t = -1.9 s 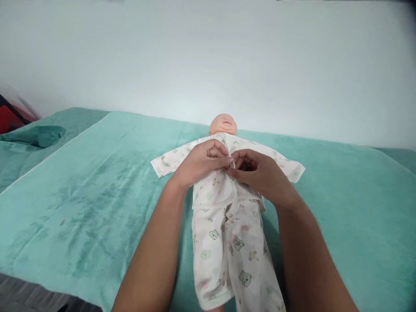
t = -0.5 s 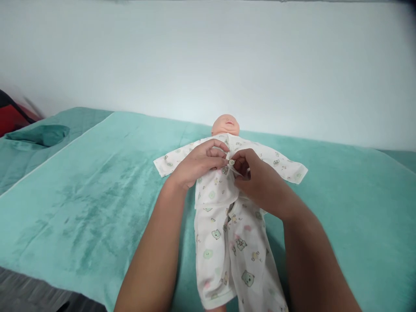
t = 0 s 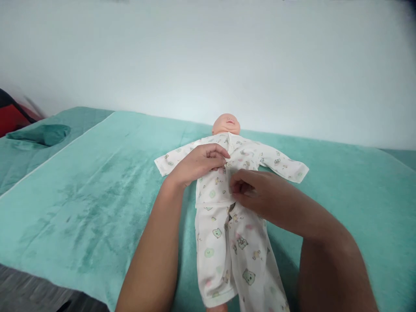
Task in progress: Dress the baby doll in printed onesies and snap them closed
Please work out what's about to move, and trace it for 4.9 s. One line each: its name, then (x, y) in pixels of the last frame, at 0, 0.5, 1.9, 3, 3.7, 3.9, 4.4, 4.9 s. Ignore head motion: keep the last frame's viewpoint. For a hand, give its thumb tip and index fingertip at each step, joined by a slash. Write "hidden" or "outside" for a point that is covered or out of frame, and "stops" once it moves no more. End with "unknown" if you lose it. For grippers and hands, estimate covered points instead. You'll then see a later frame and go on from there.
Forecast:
printed baby pants: (237, 251) (237, 251) (231, 228) (229, 237) (228, 242) stops
left hand: (227, 163)/(230, 162) (209, 181)/(212, 183) outside/(216, 282) (165, 223)/(168, 208) (150, 164)/(155, 155) (149, 166)/(153, 157) (160, 169)/(167, 160) (190, 148)/(195, 144)
right hand: (239, 191)/(240, 196) (258, 157)/(259, 166) outside/(228, 305) outside (302, 167)/(303, 161) (302, 167)/(304, 159) (262, 154)/(256, 147) (236, 138)/(230, 135)

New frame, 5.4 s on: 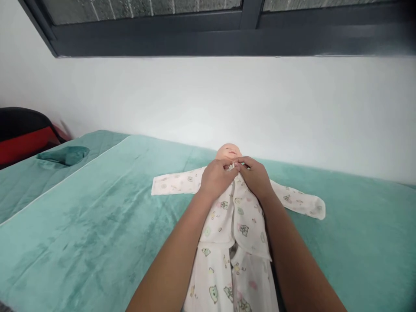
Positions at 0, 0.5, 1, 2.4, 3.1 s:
left hand: (238, 168)/(235, 174) (232, 171)/(233, 163) (234, 169)/(233, 162) (222, 173)/(228, 168) (210, 309)/(207, 258)
right hand: (237, 166)/(232, 165) (237, 165)/(233, 165) (235, 166)/(236, 164) (241, 168)/(239, 164) (263, 291)/(267, 244)

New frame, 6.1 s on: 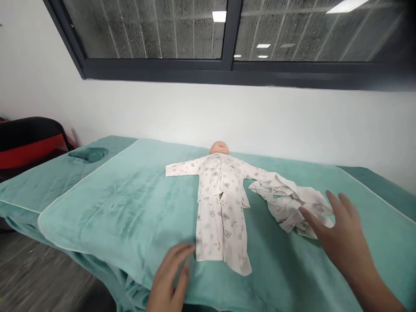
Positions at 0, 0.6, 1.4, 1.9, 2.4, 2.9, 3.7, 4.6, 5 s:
printed baby shirt: (221, 176) (221, 179) (221, 177) (221, 177) (220, 175) (221, 177) (236, 178) (239, 176) (192, 183)
left hand: (186, 265)/(195, 251) (214, 155)/(220, 153) (220, 159)/(223, 159) (222, 160)/(221, 162) (221, 162)/(223, 160) (224, 171)/(220, 173) (185, 171)/(191, 168) (196, 158)/(197, 159) (193, 157)/(194, 163)
right hand: (300, 211)/(315, 192) (217, 154)/(222, 158) (223, 154)/(221, 157) (222, 153)/(221, 155) (222, 156)/(223, 162) (226, 166)/(225, 166) (236, 164)/(238, 165) (243, 166)/(244, 166) (198, 165)/(198, 164)

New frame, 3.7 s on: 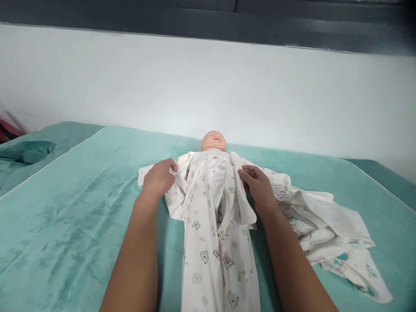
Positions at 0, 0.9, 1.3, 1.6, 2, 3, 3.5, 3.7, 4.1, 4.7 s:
baby doll: (213, 142) (213, 142) (213, 145) (216, 145) (229, 142) (220, 145) (225, 145) (225, 145) (222, 145) (210, 145)
printed baby shirt: (239, 191) (242, 187) (178, 195) (179, 197) (185, 193) (179, 195) (253, 194) (252, 192) (254, 194) (252, 199)
left hand: (166, 180)/(175, 174) (182, 159)/(184, 159) (178, 158)/(180, 164) (177, 156)/(181, 158) (168, 166)/(173, 157) (181, 166)/(185, 158) (190, 161)/(191, 152) (236, 164)/(236, 164) (246, 166)/(245, 164) (234, 158)/(234, 156)
right hand: (240, 170)/(241, 169) (251, 175)/(251, 172) (186, 169)/(185, 167) (185, 168)/(182, 163) (205, 158)/(201, 155) (210, 153)/(204, 151) (255, 172)/(247, 162) (254, 166)/(248, 161) (257, 165)/(252, 160) (278, 163)/(281, 158)

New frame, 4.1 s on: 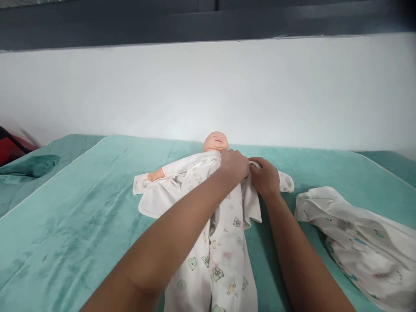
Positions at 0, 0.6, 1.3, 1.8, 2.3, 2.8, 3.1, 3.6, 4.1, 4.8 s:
baby doll: (215, 147) (200, 149) (202, 191) stops
printed baby shirt: (250, 197) (248, 209) stops
printed baby pants: (214, 247) (214, 247) (207, 246) (211, 260) (212, 260) (212, 271) (209, 277) (209, 265) (212, 274) outside
left hand: (241, 168)/(240, 166) (226, 161)/(227, 158) (199, 174)/(192, 170) (192, 190)/(185, 199) (185, 228)/(184, 227) (189, 247)/(183, 245) outside/(185, 253) outside/(198, 265) (191, 308)/(197, 269) unknown
right hand: (252, 166)/(247, 161) (275, 163)/(278, 157) (211, 174)/(216, 169) (220, 183)/(235, 194) (229, 222)/(233, 225) (230, 256)/(242, 263) outside/(232, 264) outside/(228, 261) (227, 300)/(234, 272) unknown

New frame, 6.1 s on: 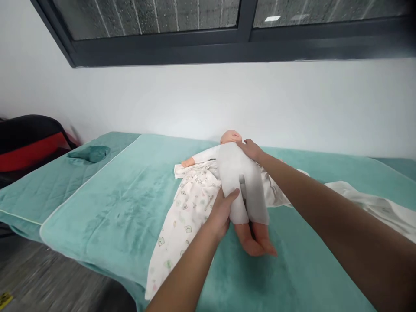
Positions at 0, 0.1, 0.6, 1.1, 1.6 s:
baby doll: (237, 169) (237, 169) (198, 155) (164, 158) (164, 158)
printed baby shirt: (274, 190) (274, 190) (274, 190) (274, 190) (245, 190)
printed baby pants: (185, 221) (185, 221) (185, 221) (185, 221) (189, 241)
left hand: (238, 187)/(237, 181) (238, 186)/(237, 180) (185, 161)/(197, 163) (135, 177)/(136, 175) (201, 216)/(199, 208)
right hand: (237, 142)/(244, 142) (235, 141)/(243, 141) (202, 131)/(212, 129) (194, 146)/(198, 145) (229, 178)/(235, 181)

